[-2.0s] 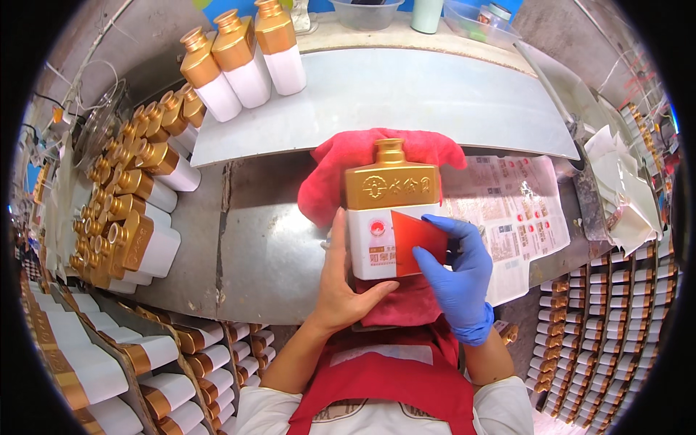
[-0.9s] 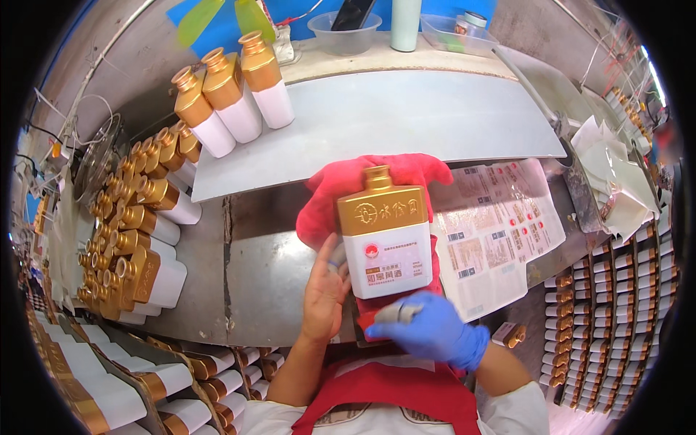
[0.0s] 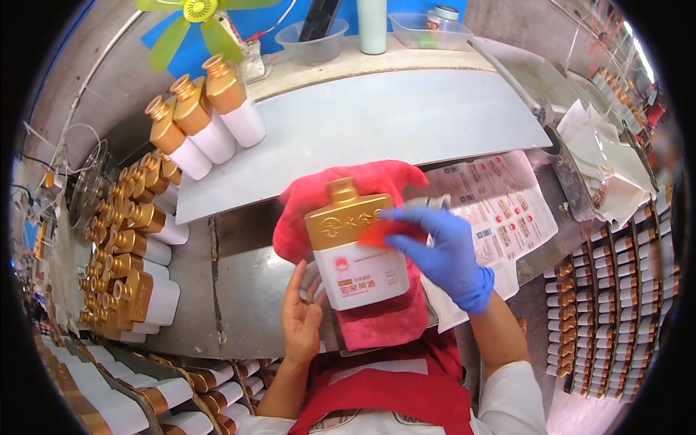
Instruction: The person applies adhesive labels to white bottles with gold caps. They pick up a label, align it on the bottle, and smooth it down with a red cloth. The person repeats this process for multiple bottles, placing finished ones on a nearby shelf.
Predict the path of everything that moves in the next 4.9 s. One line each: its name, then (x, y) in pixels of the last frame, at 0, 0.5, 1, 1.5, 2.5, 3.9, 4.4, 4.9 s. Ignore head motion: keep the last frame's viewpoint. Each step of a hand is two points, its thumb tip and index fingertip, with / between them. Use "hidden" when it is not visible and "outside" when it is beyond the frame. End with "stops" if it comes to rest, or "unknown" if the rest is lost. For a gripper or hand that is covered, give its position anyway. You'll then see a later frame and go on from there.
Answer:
white bottle with gold top: (357, 248) (357, 248) (357, 248) (357, 248) (342, 258) (346, 257) (357, 244) (358, 246)
red plastic scraper: (383, 232) (344, 230) (431, 255) (489, 271) (515, 213) (540, 214) (514, 229) (419, 228)
left hand: (319, 306)/(300, 263) (315, 310)/(297, 271) (311, 315)/(291, 274) (358, 309)/(309, 258) (328, 309)/(285, 263) (351, 317)/(297, 263) (301, 253)/(297, 217) (328, 191)/(339, 183)
right hand: (392, 237)/(387, 217) (368, 239)/(354, 228) (385, 347)/(364, 342) (499, 267)/(494, 248) (515, 184)/(511, 179) (535, 189)/(536, 192) (480, 195)/(481, 192) (364, 200)/(373, 200)

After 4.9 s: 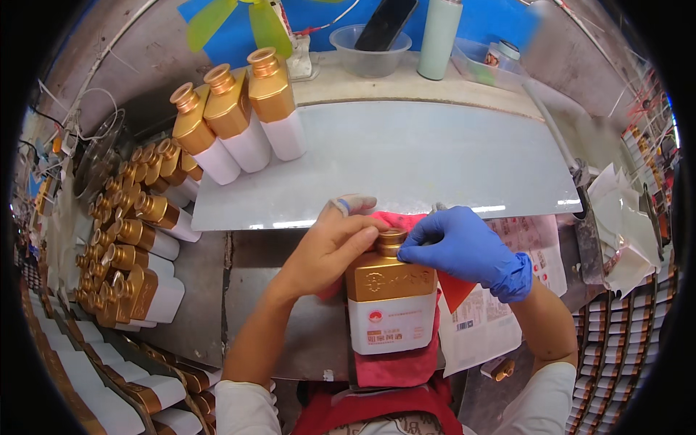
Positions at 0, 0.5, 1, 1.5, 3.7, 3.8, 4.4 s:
red plastic scraper: (455, 290) (462, 287) (468, 274) (450, 272) (459, 269) (459, 269) (448, 276)
left hand: (372, 237)/(383, 228) (381, 256)/(387, 233) (375, 258)/(389, 232) (378, 257)/(388, 233) (403, 254)/(391, 241) (402, 252)/(392, 241) (377, 259)/(389, 231)
right hand: (407, 253)/(413, 251) (413, 255)/(419, 251) (425, 236)/(429, 222) (403, 249)/(409, 215) (421, 230)/(416, 215) (421, 230)/(415, 215) (404, 249)/(409, 219)

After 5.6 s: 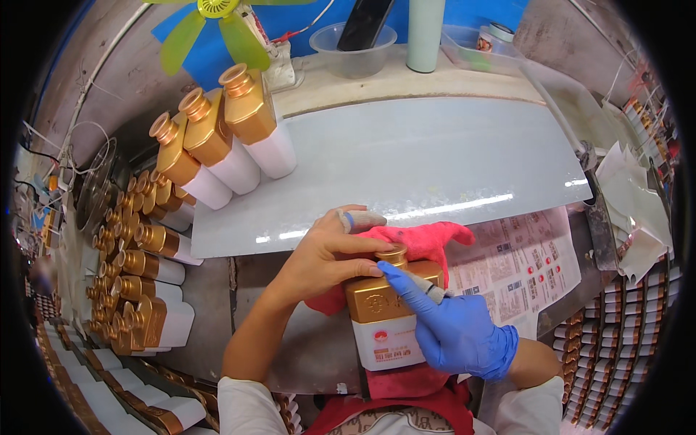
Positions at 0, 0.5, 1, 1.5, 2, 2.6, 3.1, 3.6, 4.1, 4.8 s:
white bottle with gold top: (394, 313) (394, 316) (394, 324) (396, 321) (404, 319) (392, 309) (395, 314) (392, 325) (382, 325) (404, 327)
red plastic scraper: hidden hidden hidden hidden hidden hidden hidden hidden (457, 353) (476, 300)
left hand: (379, 273)/(393, 246) (380, 273)/(392, 248) (358, 250)/(365, 214) (384, 312)/(377, 273) (386, 319)/(367, 293) (372, 265)/(370, 264) (334, 263)/(358, 277) (349, 303)/(353, 290) (439, 341)/(408, 302) (341, 273)/(367, 283)
right hand: (432, 324)/(391, 270) (432, 317)/(407, 258) (438, 305)/(420, 247) (424, 302)/(415, 248) (446, 281)/(432, 247) (440, 288)/(426, 253) (450, 279)/(429, 245) (424, 323)/(394, 264) (445, 287)/(428, 222) (409, 268)/(373, 257)

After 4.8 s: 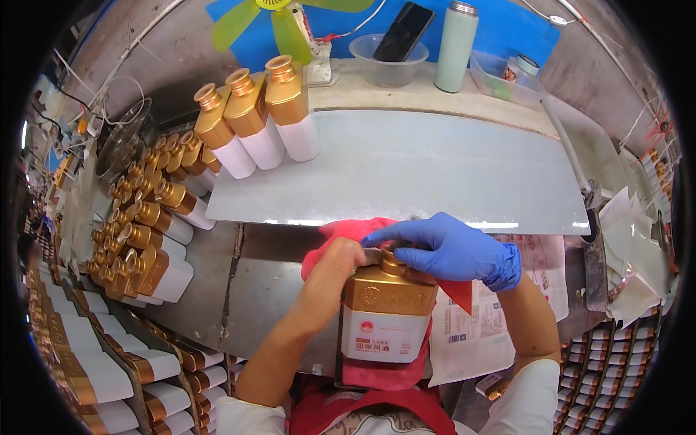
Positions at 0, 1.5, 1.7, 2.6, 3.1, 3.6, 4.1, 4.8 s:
white bottle with gold top: (389, 310) (504, 373) (502, 376) (493, 389) stops
red plastic scraper: (459, 295) (497, 370) (486, 381) hidden hidden (500, 341) (504, 261) (514, 344)
white bottle with gold top: (290, 111) (290, 111) (290, 111) (321, 119) (393, 288) (385, 294) (379, 298) (393, 292)
left hand: (343, 245)/(364, 263) (162, 255)/(174, 247) (192, 248)/(202, 250) (309, 95)/(294, 75) (358, 271)/(367, 231) (370, 310)/(337, 249) (369, 315)/(335, 252) (376, 310)/(345, 248)
right hand: (404, 254)/(373, 240) (514, 361)/(514, 358) (517, 361)/(517, 358) (575, 378)/(584, 372) (421, 319)/(440, 278) (491, 295)/(497, 273) (475, 258)/(481, 223) (488, 295)/(486, 291)

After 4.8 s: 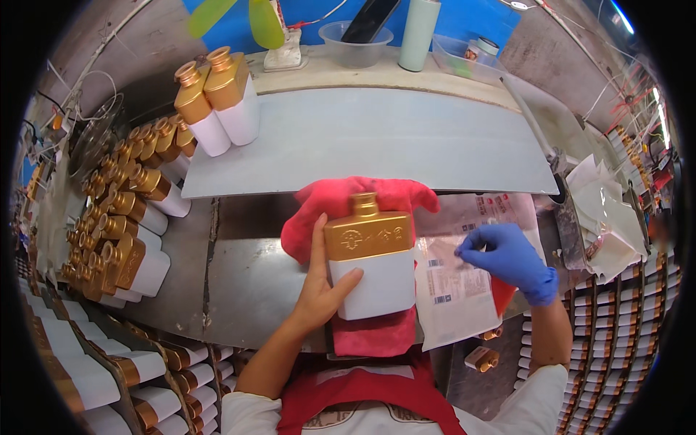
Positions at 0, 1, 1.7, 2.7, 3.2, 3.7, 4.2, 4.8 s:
red plastic scraper: (501, 295) (417, 317) hidden hidden hidden hidden hidden hidden
clear printed label with barcode: (444, 266) (376, 282) stops
left hand: (358, 272)/(321, 214) (366, 280)/(323, 231) (365, 304)/(369, 269) (361, 298)/(312, 241) (363, 289)/(322, 233) (369, 292)/(319, 232) (386, 290)/(319, 229) (367, 291)/(322, 230)
right hand: (467, 249)/(465, 247) (391, 284)/(411, 241) (386, 294)/(402, 249) (390, 277)/(403, 240) (390, 292)/(399, 250) (392, 288)/(396, 251) (390, 279)/(395, 249) (390, 295)/(395, 249)

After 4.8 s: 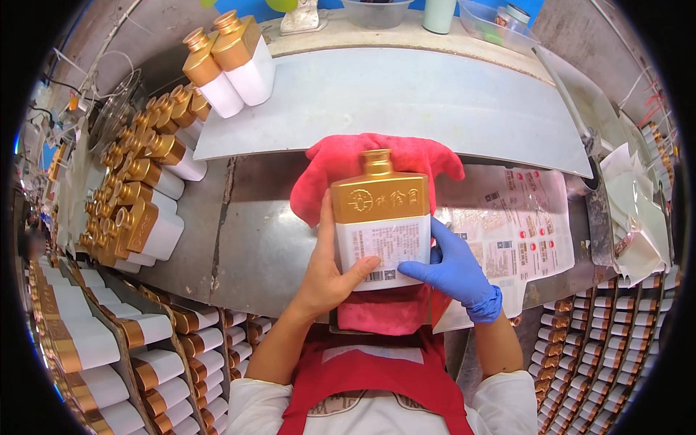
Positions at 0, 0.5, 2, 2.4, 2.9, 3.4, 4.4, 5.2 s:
red plastic scraper: hidden (443, 302) (446, 309) (455, 296) (430, 295) (435, 292) (430, 305) (431, 296)
left hand: (376, 259)/(332, 190) (382, 262)/(330, 189) (351, 251)/(329, 194) (359, 261)/(329, 199) (369, 269)/(331, 200) (363, 249)/(333, 196) (376, 268)/(334, 196) (367, 257)/(332, 196)
right hand: (401, 267)/(411, 216) (405, 260)/(410, 219) (410, 267)/(415, 225) (444, 238)/(431, 223) (408, 253)/(429, 210) (422, 238)/(429, 210) (400, 262)/(410, 219) (404, 246)/(409, 220)

